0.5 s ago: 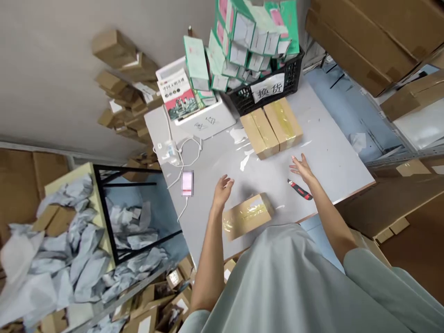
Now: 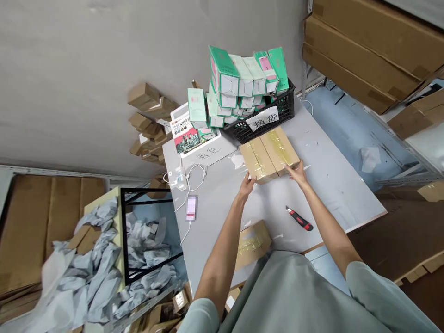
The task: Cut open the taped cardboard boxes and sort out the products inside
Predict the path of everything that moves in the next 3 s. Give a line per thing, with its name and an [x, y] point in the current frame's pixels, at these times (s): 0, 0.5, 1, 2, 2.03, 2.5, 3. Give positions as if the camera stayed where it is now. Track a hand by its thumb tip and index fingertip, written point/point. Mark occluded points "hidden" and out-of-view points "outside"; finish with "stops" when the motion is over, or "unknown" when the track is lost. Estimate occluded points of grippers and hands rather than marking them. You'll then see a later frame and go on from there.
red and black utility knife: [300, 218] [300, 218] [295, 215] [222, 272] [222, 271] [222, 270] [226, 270]
stack of taped cardboard boxes: [269, 154] [278, 142] stops
left hand: [259, 173]/[251, 169] [272, 176]/[261, 172] [231, 221]/[228, 215] [235, 271]/[231, 237] stops
right hand: [284, 163]/[296, 156] [298, 178]/[312, 167] [296, 214]/[294, 206] [228, 262]/[239, 256] [228, 262]/[239, 255] [226, 262]/[238, 254] [225, 268]/[235, 258]

